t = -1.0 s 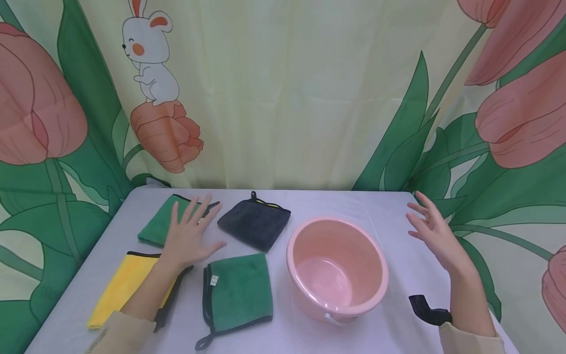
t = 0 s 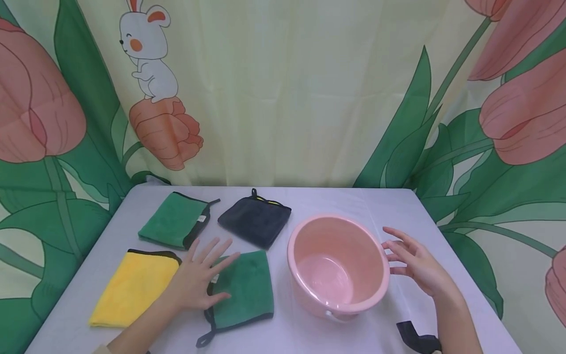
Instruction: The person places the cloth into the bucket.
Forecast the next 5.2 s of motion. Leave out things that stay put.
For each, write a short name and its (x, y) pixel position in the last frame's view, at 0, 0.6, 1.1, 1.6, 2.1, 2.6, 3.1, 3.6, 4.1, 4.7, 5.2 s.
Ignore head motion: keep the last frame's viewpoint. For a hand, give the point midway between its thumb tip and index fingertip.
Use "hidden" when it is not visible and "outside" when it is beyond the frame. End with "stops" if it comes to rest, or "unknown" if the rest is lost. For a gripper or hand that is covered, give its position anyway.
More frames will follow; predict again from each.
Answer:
green cloth with dark trim: (241, 289) (241, 289) (240, 286) (241, 283) (242, 275) (247, 242) (267, 213) (307, 231) (330, 248) (336, 253) (340, 261)
left hand: (236, 276) (240, 299) (241, 299) (241, 293) (243, 283) (243, 253) (262, 226) (300, 234) (326, 248) (340, 260) (346, 268)
right hand: (390, 237) (382, 247) stops

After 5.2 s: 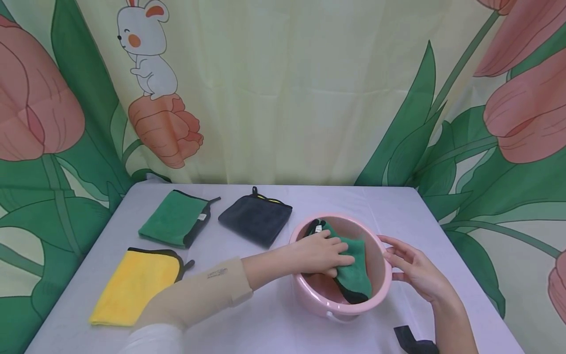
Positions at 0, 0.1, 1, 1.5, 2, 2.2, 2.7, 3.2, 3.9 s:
green cloth with dark trim: (341, 261) (341, 261) (337, 268) (330, 272) stops
left hand: (347, 268) (348, 269) (342, 276) (341, 260) (270, 246) (236, 252) (178, 282) (145, 306) (150, 300)

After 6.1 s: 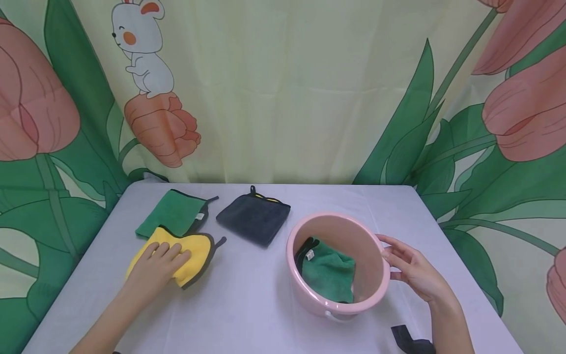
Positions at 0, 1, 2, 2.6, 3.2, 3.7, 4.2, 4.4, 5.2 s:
yellow cloth with dark trim: (172, 258) (264, 213) (331, 248) (336, 256) (335, 261) (333, 263) stops
left hand: (180, 265) (269, 221) (342, 263) (349, 272) (346, 277) (340, 280) (338, 246) (324, 223) (266, 207)

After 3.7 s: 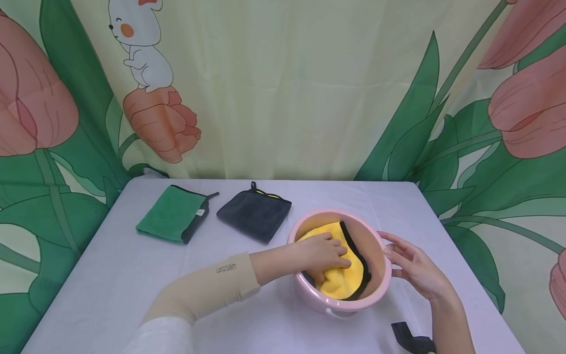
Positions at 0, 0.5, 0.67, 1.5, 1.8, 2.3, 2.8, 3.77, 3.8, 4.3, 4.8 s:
dark gray cloth: (255, 214) (255, 214) (255, 214) (255, 214) (255, 214) (256, 215) (256, 215) (255, 210) (255, 210) (258, 210) (270, 194)
left hand: (340, 278) (340, 244) (325, 221) (267, 204) (260, 212) (258, 220) (261, 222) (264, 217) (265, 217) (268, 212) (276, 197)

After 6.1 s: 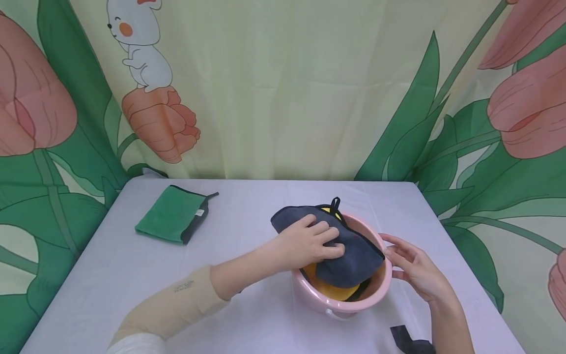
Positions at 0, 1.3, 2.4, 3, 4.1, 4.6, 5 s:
dark gray cloth: (332, 244) (337, 259) stops
left hand: (337, 252) (343, 276) (303, 230) (214, 203) (169, 221) (173, 226) (176, 224)

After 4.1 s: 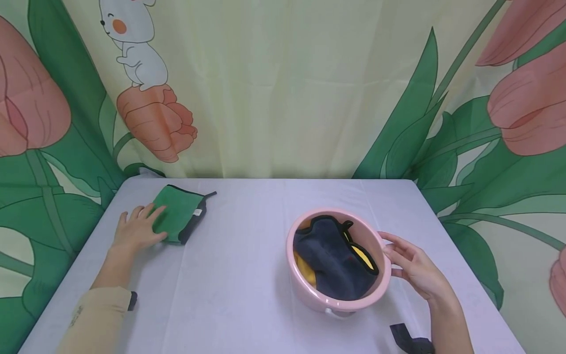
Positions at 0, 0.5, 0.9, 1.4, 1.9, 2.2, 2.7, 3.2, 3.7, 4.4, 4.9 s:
green cloth with dark trim: (172, 213) (171, 213) (172, 213) (171, 210) (172, 210) (174, 209) (190, 196) (221, 180) (260, 188) (313, 233) (330, 251)
left hand: (167, 221) (170, 226) (173, 225) (174, 218) (176, 216) (180, 214) (198, 198) (221, 182) (257, 190) (313, 232) (338, 253)

